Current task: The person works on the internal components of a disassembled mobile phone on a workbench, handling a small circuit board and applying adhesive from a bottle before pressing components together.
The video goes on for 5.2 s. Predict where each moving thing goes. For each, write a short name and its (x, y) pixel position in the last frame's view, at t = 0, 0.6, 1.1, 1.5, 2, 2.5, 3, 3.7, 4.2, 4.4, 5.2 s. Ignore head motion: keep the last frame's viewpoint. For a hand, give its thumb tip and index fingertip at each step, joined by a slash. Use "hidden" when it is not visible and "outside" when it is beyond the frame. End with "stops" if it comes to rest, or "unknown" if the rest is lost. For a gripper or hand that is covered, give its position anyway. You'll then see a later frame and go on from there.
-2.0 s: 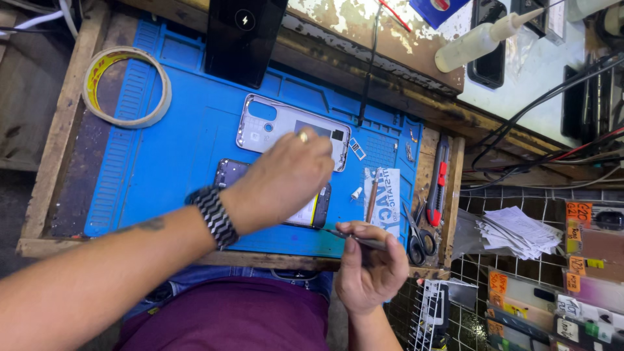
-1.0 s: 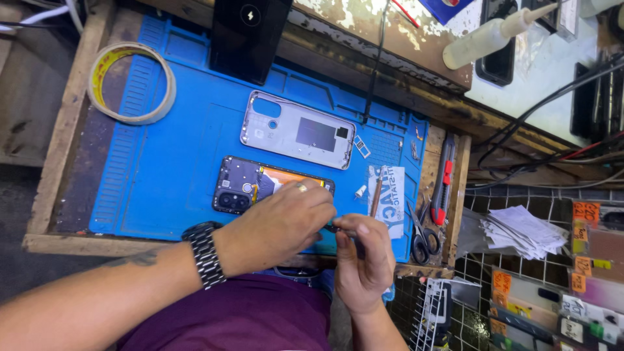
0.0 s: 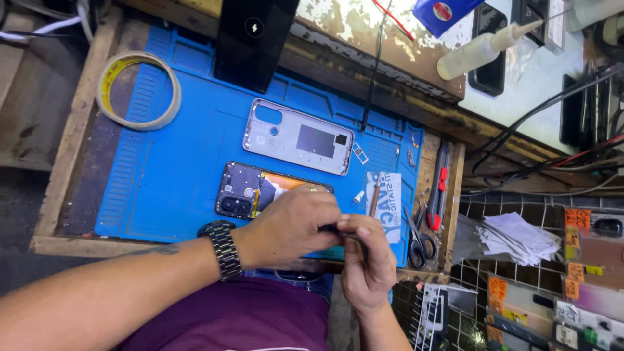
thin metal precision screwdriver: (349, 235) (350, 229) (349, 230) (349, 230) (348, 231) (354, 238) (350, 229) (355, 239) (402, 229) (386, 229) (291, 194)
left hand: (337, 242)/(334, 230) (335, 238)/(337, 228) (317, 247)/(326, 227) (323, 228)/(320, 226) (319, 229)/(315, 227) (321, 231)/(317, 226) (318, 229)/(314, 226) (319, 230)/(319, 225) (336, 170)/(327, 170) (336, 135)/(331, 135) (217, 220)/(223, 172)
right hand: (343, 238)/(356, 228) (342, 227)/(358, 218) (337, 239)/(349, 232) (343, 232)/(356, 221) (346, 229)/(357, 218) (344, 236)/(355, 224) (350, 228)/(359, 216) (345, 237)/(371, 229) (396, 233)/(451, 229) (372, 231)/(425, 225) (282, 199)/(301, 183)

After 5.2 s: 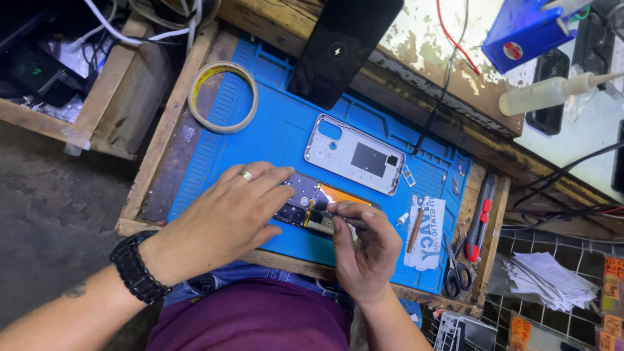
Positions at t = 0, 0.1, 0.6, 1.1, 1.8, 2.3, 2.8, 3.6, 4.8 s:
thin metal precision screwdriver: (349, 220) (348, 220) (332, 201) (321, 177) (305, 172) hidden hidden hidden hidden
left hand: (274, 234)/(289, 191) (276, 233)/(288, 188) (277, 230)/(290, 179) (278, 227)/(288, 184) (277, 225)/(287, 184) (275, 225)/(285, 186) (277, 226)/(287, 188) (293, 177)/(286, 173) (293, 184)/(291, 174)
right hand: (336, 223)/(365, 213) (336, 222)/(364, 212) (332, 211)/(341, 199) (326, 176)/(334, 168) (307, 169)/(334, 178) (310, 187)/(323, 182) (311, 173)/(333, 175) (308, 178)/(323, 169) (307, 175)/(310, 154)

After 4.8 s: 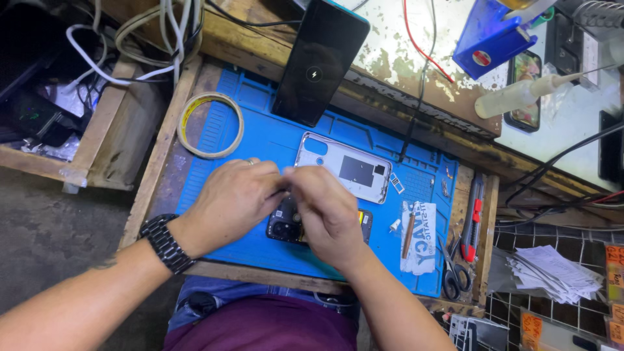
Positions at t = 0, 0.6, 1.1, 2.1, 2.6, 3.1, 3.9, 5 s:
thin metal precision screwdriver: hidden (340, 192) (392, 200) (294, 202) hidden hidden hidden (312, 201)
left hand: (284, 198)/(281, 188) (289, 200)/(284, 194) (332, 171)/(330, 170) (287, 222)/(292, 203) (285, 216)/(290, 197) (280, 209)/(288, 190) (282, 209)/(285, 199) (285, 210)/(283, 199)
right hand: (294, 188)/(294, 168) (341, 195)/(362, 180) (382, 204)/(420, 187) (292, 206)/(302, 192) (294, 204)/(298, 188) (292, 208)/(294, 185) (293, 205)/(296, 188) (312, 206)/(326, 190)

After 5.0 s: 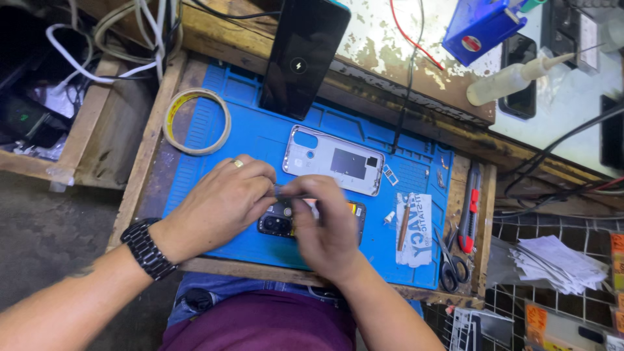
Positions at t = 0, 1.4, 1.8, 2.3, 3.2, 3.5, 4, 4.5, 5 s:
thin metal precision screwdriver: (293, 196) (358, 203) (342, 197) (314, 199) (315, 192) (312, 192) (308, 191) (310, 194) (331, 198)
left hand: (270, 206)/(268, 196) (317, 185)/(312, 181) (293, 172)/(295, 169) (285, 212)/(286, 200) (306, 199)/(300, 189) (305, 200)/(302, 191) (284, 197)/(286, 187) (292, 205)/(295, 197) (298, 209)/(293, 201)
right hand: (294, 201)/(304, 183) (347, 209)/(385, 189) (327, 205)/(357, 184) (309, 202)/(324, 186) (310, 195)/(314, 177) (307, 196)/(310, 179) (304, 191)/(309, 175) (308, 194)/(311, 179) (309, 200)/(310, 178)

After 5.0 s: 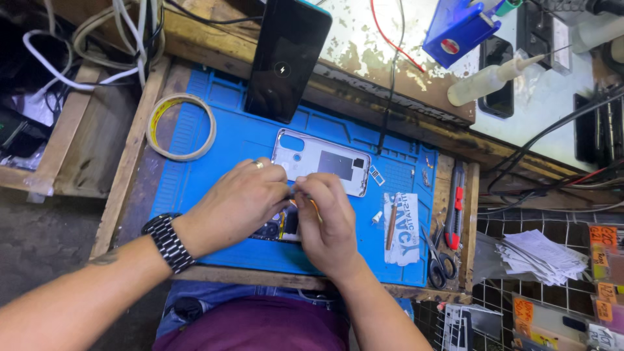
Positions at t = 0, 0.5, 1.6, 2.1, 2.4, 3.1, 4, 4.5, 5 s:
thin metal precision screwdriver: (320, 197) (343, 201) (377, 195) (327, 205) (286, 212) hidden hidden hidden hidden
left hand: (288, 208)/(283, 200) (288, 207)/(278, 204) (309, 191)/(298, 186) (288, 178)/(282, 178) (239, 207)/(238, 201) (254, 218)/(254, 209) (256, 220)/(264, 207) (257, 217)/(256, 208) (255, 227)/(259, 199)
right hand: (299, 199)/(299, 177) (345, 204)/(366, 188) (376, 199)/(407, 182) (324, 213)/(351, 192) (282, 218)/(294, 200) (254, 218)/(256, 199) (256, 216)/(252, 205) (256, 221)/(247, 211) (257, 209)/(259, 193)

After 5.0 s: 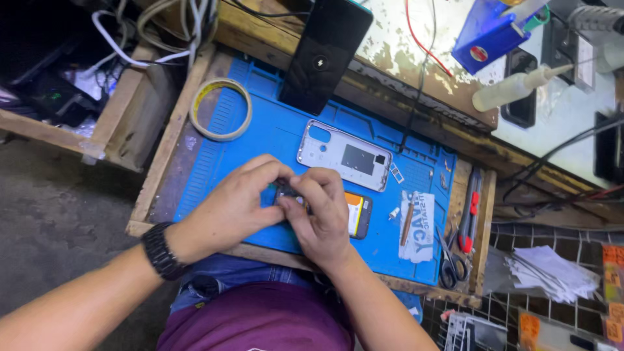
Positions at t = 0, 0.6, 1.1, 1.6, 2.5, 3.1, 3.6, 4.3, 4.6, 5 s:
thin metal precision screwdriver: hidden hidden hidden hidden (353, 190) (329, 196) hidden hidden hidden hidden
left hand: (285, 208)/(290, 182) (279, 209)/(277, 200) (272, 205)/(276, 197) (274, 209)/(274, 197) (292, 197)/(290, 189) (309, 171)/(316, 166) (292, 207)/(302, 195) (298, 202)/(289, 193) (291, 199)/(293, 190) (294, 201)/(296, 194)
right hand: (288, 190)/(295, 174) (290, 196)/(294, 172) (293, 195)/(292, 173) (294, 198)/(293, 174) (336, 199)/(374, 173) (316, 201)/(341, 179) (298, 196)/(306, 185) (295, 196)/(294, 183) stops

